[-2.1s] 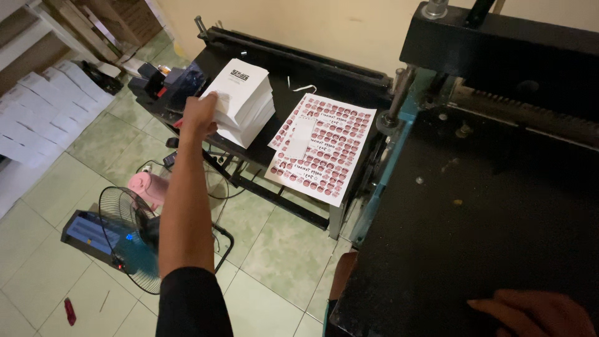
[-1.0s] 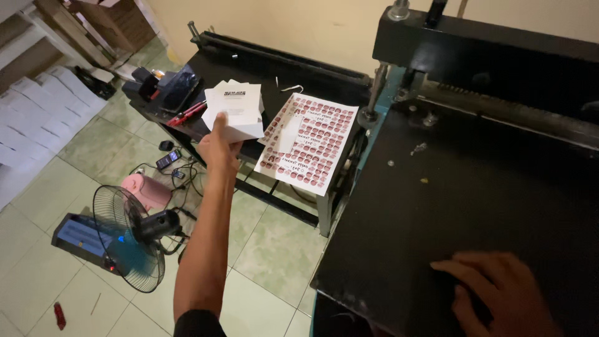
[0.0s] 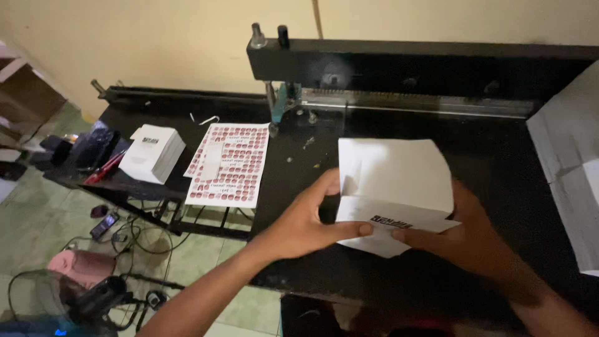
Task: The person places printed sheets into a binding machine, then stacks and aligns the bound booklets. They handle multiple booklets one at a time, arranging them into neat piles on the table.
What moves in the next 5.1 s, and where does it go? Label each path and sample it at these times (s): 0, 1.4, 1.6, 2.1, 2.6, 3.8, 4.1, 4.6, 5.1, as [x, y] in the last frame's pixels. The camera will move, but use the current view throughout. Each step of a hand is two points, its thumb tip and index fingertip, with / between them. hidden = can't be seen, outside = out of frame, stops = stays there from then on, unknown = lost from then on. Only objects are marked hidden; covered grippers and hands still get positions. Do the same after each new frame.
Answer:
thick stack of printed sheets: [395, 192] [386, 201] [382, 194] [304, 157] stops
thin booklet with logo title page: hidden hidden hidden hidden hidden [368, 158] [417, 185] [413, 189] [413, 188]
left hand: [370, 232]/[368, 180] [378, 246]/[344, 166] [372, 232]/[354, 173] [308, 153]/[283, 162] [303, 152]/[259, 120] [364, 162]/[365, 136] [402, 194]/[399, 177] [403, 207]/[390, 188] [396, 213]/[386, 189]
right hand: [398, 240]/[409, 177] [390, 242]/[387, 214] [392, 223]/[404, 202] [306, 142]/[323, 158] [301, 168]/[301, 151] [398, 219]/[386, 205] [427, 209]/[439, 175] [410, 215]/[421, 197] [415, 213]/[425, 194]

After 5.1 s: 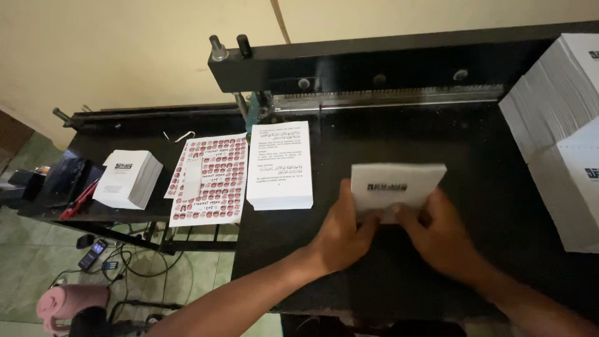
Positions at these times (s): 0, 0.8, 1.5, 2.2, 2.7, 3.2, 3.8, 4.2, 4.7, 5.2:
thin booklet with logo title page: [393, 190] [414, 173] [388, 200] [383, 198] [357, 139] [348, 127] [348, 126] [347, 126] [470, 125] [480, 178]
left hand: [378, 218]/[366, 195] [375, 210]/[366, 184] [389, 218]/[384, 199] [382, 201]/[379, 187] [366, 192]/[341, 181] [367, 194]/[346, 180] [372, 196]/[352, 180] [368, 195]/[352, 180] [381, 213]/[390, 210] [401, 248]/[405, 239]
right hand: [398, 215]/[406, 193] [438, 195]/[446, 181] [405, 224]/[400, 177] [418, 231]/[423, 201] [378, 155]/[387, 145] [364, 139]/[372, 132] [367, 138]/[375, 130] [367, 139]/[375, 131] [498, 162]/[491, 149] [356, 195]/[352, 180]

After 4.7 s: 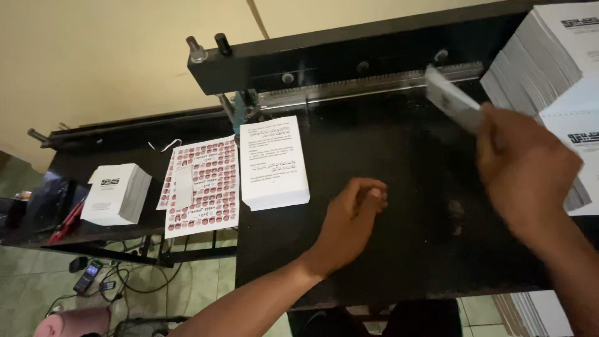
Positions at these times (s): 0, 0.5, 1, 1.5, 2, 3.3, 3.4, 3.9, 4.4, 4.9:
thin booklet with logo title page: [456, 101] [472, 152] stops
thin booklet of printed text pages: hidden hidden hidden [284, 114] [365, 169] [366, 164] [365, 164] [338, 125] [334, 115] [335, 115]
left hand: [378, 196]/[386, 193] [401, 229]/[404, 219] [395, 226]/[403, 221] [382, 202]/[391, 204] [355, 177]/[353, 155] [368, 190]/[350, 172] [368, 189]/[349, 171] [350, 177]/[331, 167] [355, 180]/[338, 165] [357, 181]/[346, 165]
right hand: [487, 134]/[479, 122] [352, 181]/[346, 167] [287, 196]/[279, 186] [326, 131]/[311, 119] [404, 223]/[397, 199] [395, 192]/[402, 162] [395, 191]/[399, 160] [355, 140]/[359, 127] [352, 125]/[356, 115] [352, 128]/[355, 116]

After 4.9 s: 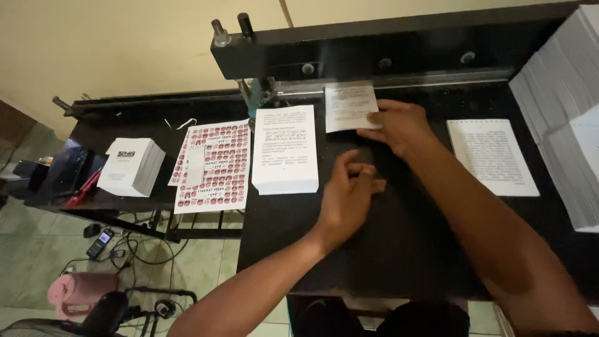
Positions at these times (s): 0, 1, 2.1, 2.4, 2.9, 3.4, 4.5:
thin booklet of printed text pages: [352, 107] [409, 170] [490, 159] stops
thin booklet of printed text pages: hidden hidden hidden hidden hidden [281, 140] [393, 176]
left hand: [367, 174]/[358, 158] [383, 186]/[376, 168] [389, 206]/[393, 197] [386, 206]/[385, 208] [385, 208]/[396, 182] [387, 206]/[391, 205] [381, 190]/[369, 170]
right hand: [368, 121]/[372, 109] [435, 200]/[431, 178] [288, 191]/[280, 169] [287, 181]/[282, 173] [291, 180]/[286, 173] [304, 146]/[296, 145] [387, 197]/[395, 175]

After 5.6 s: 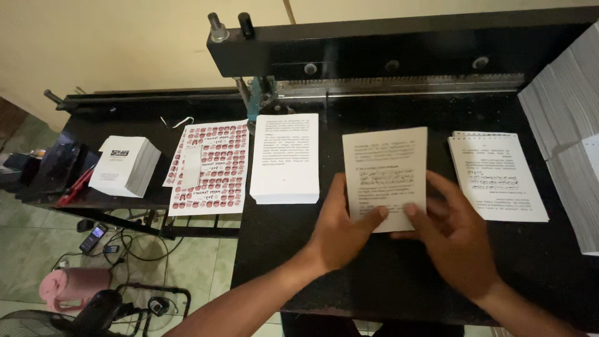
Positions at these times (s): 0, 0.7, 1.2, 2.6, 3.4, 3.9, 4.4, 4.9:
thin booklet of printed text pages: [386, 180] [359, 125] [355, 113] [354, 114] [406, 190] [560, 143] [496, 168] [496, 168]
left hand: [384, 213]/[367, 188] [372, 192]/[351, 176] [372, 193]/[354, 173] [375, 200]/[370, 176] [384, 192]/[376, 185] [403, 211]/[396, 193] [405, 230]/[409, 227] [405, 235]/[411, 230]
right hand: [409, 214]/[416, 181] [376, 141]/[386, 126] [369, 123]/[379, 112] [369, 126]/[379, 115] [442, 224]/[453, 190] [545, 200]/[563, 160] [403, 195]/[412, 164] [389, 187]/[389, 157]

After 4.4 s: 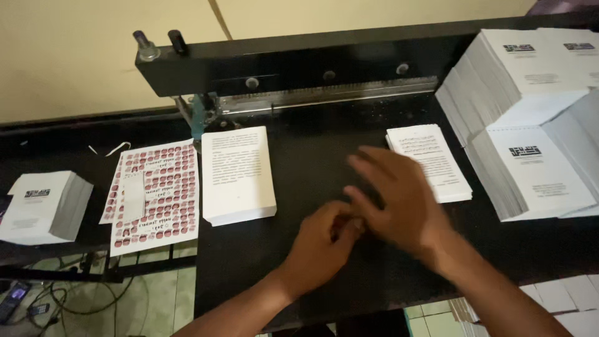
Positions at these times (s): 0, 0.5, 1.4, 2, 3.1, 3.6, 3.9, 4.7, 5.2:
thin booklet of printed text pages: [431, 163] [431, 163] [431, 163] [431, 163] [431, 163] [431, 163] [431, 163] [458, 135] [374, 187]
left hand: [357, 230]/[360, 226] [358, 235]/[362, 229] [365, 229]/[374, 227] [364, 232]/[374, 227] [362, 238]/[371, 231] [363, 238]/[374, 231] [365, 240]/[375, 232] [367, 227]/[363, 204] [338, 207]/[338, 185]
right hand: [350, 198]/[354, 167] [336, 192]/[332, 164] [434, 190]/[423, 160] [407, 211]/[414, 165] [428, 209]/[414, 177] [429, 207]/[418, 177] [426, 199]/[412, 177] [517, 175]/[513, 169] [412, 208]/[405, 185]

